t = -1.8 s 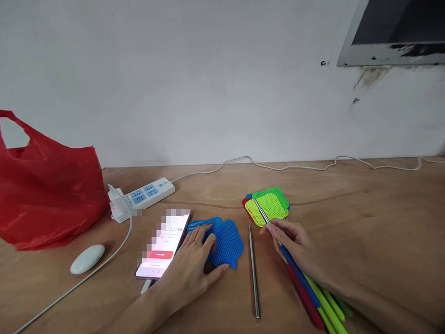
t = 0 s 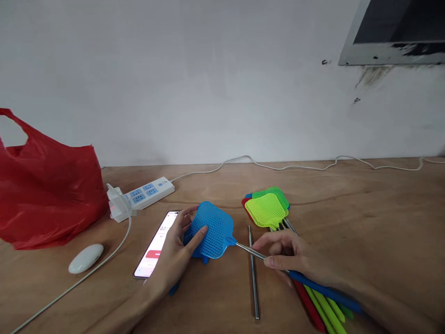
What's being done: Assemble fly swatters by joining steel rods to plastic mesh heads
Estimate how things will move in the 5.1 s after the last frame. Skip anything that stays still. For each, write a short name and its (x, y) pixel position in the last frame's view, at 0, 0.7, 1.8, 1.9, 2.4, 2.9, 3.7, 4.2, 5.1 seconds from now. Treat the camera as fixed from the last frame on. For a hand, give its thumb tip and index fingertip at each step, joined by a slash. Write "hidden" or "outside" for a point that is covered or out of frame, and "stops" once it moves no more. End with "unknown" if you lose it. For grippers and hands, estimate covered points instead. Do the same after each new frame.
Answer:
steel rod with blue handle: (293, 275) (292, 277) (243, 258) (239, 258) (231, 251) (230, 252) (227, 258) (232, 265) (227, 267)
blue mesh swatter head: (211, 230) (215, 231) (291, 196) (292, 200) (288, 209) (283, 213) (279, 213) (293, 216) (291, 224)
left hand: (207, 223)/(201, 209) (209, 228)/(204, 211) (233, 260)/(237, 265) (234, 265)/(236, 269) (229, 259)/(223, 272) (231, 256)/(224, 272) (230, 260)/(225, 267) (228, 269)/(218, 284) (225, 272)/(222, 281)
right hand: (262, 263)/(251, 255) (259, 262)/(250, 257) (267, 224)/(253, 227) (264, 230)/(251, 230) (281, 215)/(270, 218) (274, 221)/(267, 221) (283, 207)/(275, 201) (267, 238)/(268, 245) (261, 249)/(260, 258)

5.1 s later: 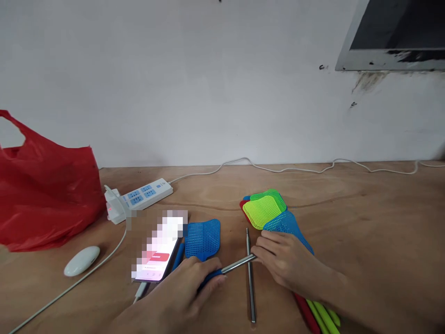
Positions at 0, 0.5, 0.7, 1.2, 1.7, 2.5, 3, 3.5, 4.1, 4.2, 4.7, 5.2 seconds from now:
steel rod with blue handle: (225, 270) (230, 267) (230, 267) (256, 263) (290, 268) (299, 284) stops
blue mesh swatter head: (288, 227) (289, 223) (289, 223) (285, 200) (258, 206) (253, 209) stops
steel rod: (250, 276) (250, 276) (250, 276) (250, 276) (250, 276) (250, 276) (266, 275) (272, 269) (269, 227) (268, 227) (269, 226) (254, 241)
blue plastic handle: (179, 256) (179, 256) (179, 256) (179, 256) (179, 256) (179, 256) (183, 266) (210, 284) (231, 268) (230, 268) (227, 267) (219, 267)
left hand: (222, 276)/(219, 285) (222, 276)/(220, 282) (223, 275)/(221, 284) (222, 267)/(221, 281) (210, 272)/(204, 288) (168, 283)/(195, 275) (180, 297)/(191, 292) (193, 300)/(205, 282) (228, 283)/(229, 285) (228, 282)/(227, 286) (229, 276)/(227, 283) (227, 270)/(228, 276)
right hand: (258, 252)/(257, 261) (267, 246)/(261, 252) (268, 244)/(258, 249) (274, 230)/(265, 235) (282, 236)/(271, 243) (256, 258)/(249, 261) (254, 260)/(255, 262) (264, 256)/(256, 247) (285, 208)/(286, 215) (283, 208)/(284, 216) (285, 207)/(283, 215) (267, 227)/(260, 231)

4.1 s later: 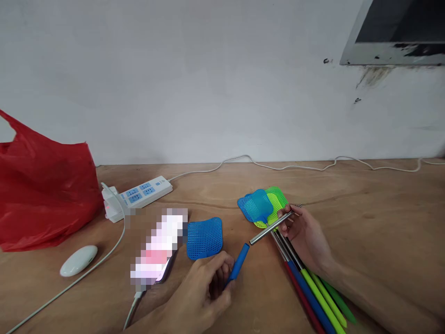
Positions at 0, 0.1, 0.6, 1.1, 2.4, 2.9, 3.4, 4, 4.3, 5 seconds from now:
blue mesh swatter head: (204, 238) (204, 238) (204, 238) (204, 238) (212, 238) (212, 238) (216, 239) (219, 244) (221, 244) (223, 257)
steel rod: (274, 225) (274, 226) (275, 225) (260, 241) (280, 218) (274, 205) (275, 205) (263, 236) (262, 238) (266, 234)
blue plastic handle: (235, 269) (234, 268) (231, 268) (223, 268) (263, 253) (287, 239) (294, 238) (297, 250) (297, 251) (301, 249)
left hand: (230, 283)/(231, 285) (230, 281)/(229, 286) (232, 276)/(229, 283) (229, 270)/(230, 275) (222, 263)/(222, 236) (221, 261)/(220, 233) (218, 256)/(218, 227) (219, 261)/(223, 235) (222, 262)/(224, 238) (226, 289)/(222, 236)
right hand: (289, 206)/(289, 213) (287, 206)/(288, 214) (289, 205)/(287, 213) (271, 225)/(264, 230) (262, 237)/(256, 251) (280, 217)/(285, 242) (281, 222)/(278, 239) (276, 244)/(261, 236) (275, 242)/(266, 243) (280, 241)/(273, 241)

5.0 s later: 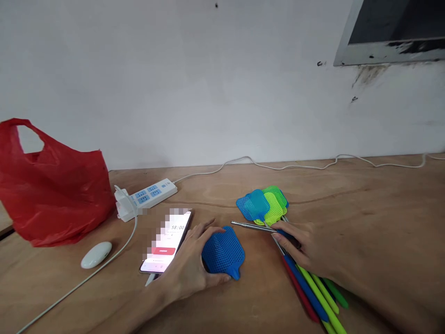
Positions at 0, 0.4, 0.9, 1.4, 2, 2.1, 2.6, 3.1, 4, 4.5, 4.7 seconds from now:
blue mesh swatter head: (224, 251) (224, 250) (226, 254) (219, 243) (216, 235) (216, 235) (210, 227) stops
steel rod: (259, 227) (259, 227) (259, 228) (262, 229) (260, 246) (260, 246) (261, 230) (262, 229) (264, 231) stops
blue plastic handle: (291, 239) (290, 238) (290, 238) (291, 239) (289, 247) (289, 247) (292, 239) (292, 241) (293, 242) (296, 248) (294, 244)
left hand: (227, 280)/(223, 233) (226, 278)/(221, 242) (226, 282)/(225, 240) (221, 264)/(217, 223) (221, 251)/(212, 218) (222, 251)/(211, 218) (216, 238)/(200, 207) (214, 239)/(194, 204) (215, 240)/(193, 201) (217, 242)/(194, 204) (216, 237)/(195, 201)
right hand: (276, 236)/(270, 236) (276, 235)/(270, 236) (276, 236)/(268, 233) (279, 235)/(268, 232) (274, 247)/(269, 246) (274, 246)/(270, 245) (276, 234)/(270, 229) (274, 233)/(268, 228) stops

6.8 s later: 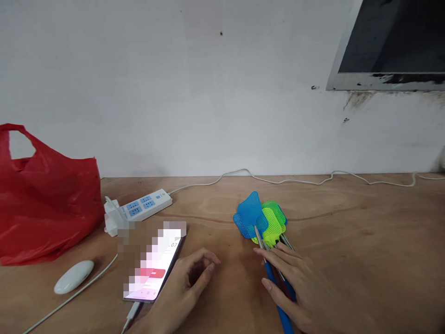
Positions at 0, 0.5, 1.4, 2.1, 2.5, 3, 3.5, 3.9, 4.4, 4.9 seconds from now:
blue mesh swatter head: (252, 213) (249, 218) (232, 223) stops
steel rod: (262, 248) (259, 254) (248, 261) stops
blue plastic handle: (279, 302) (271, 303) (269, 314) stops
blue fly swatter: hidden (291, 249) hidden (305, 242) (299, 246) (293, 263) (254, 261) (248, 262) (245, 255) (250, 264)
left hand: (217, 264)/(219, 271) (217, 271)/(218, 282) (214, 273)/(217, 284) (215, 274)/(219, 285) (215, 276)/(219, 286) (216, 280)/(218, 291) (229, 287)/(226, 295) (223, 284)/(219, 293) (220, 277)/(218, 281) (223, 283)/(224, 287)
right hand: (267, 282)/(255, 251) (265, 271)/(257, 268) unknown

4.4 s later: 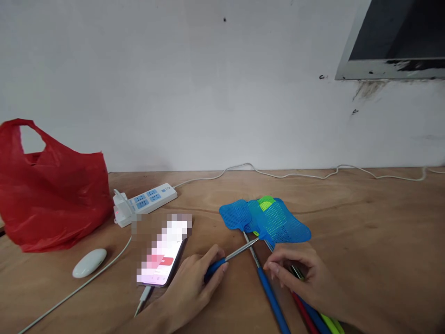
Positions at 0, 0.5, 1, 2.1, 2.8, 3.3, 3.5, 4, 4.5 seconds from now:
blue fly swatter: (250, 245) (255, 253) (255, 263) (261, 263) (257, 259) (256, 260) (258, 263) (254, 268) (251, 260)
left hand: (226, 265)/(224, 270) (229, 271)/(229, 274) (230, 280)/(228, 280) (225, 279)/(220, 286) (213, 279)/(206, 291) (201, 285)/(193, 299) (203, 284)/(197, 299) (227, 284)/(221, 292) (226, 275)/(222, 289)
right hand: (267, 264)/(267, 276) (262, 250)/(260, 249) (265, 259)/(264, 265) (275, 256)/(267, 256) (272, 251)/(270, 252) (286, 249)/(290, 255) (287, 251)/(289, 260) (266, 265)/(266, 273) (264, 255)/(258, 252)

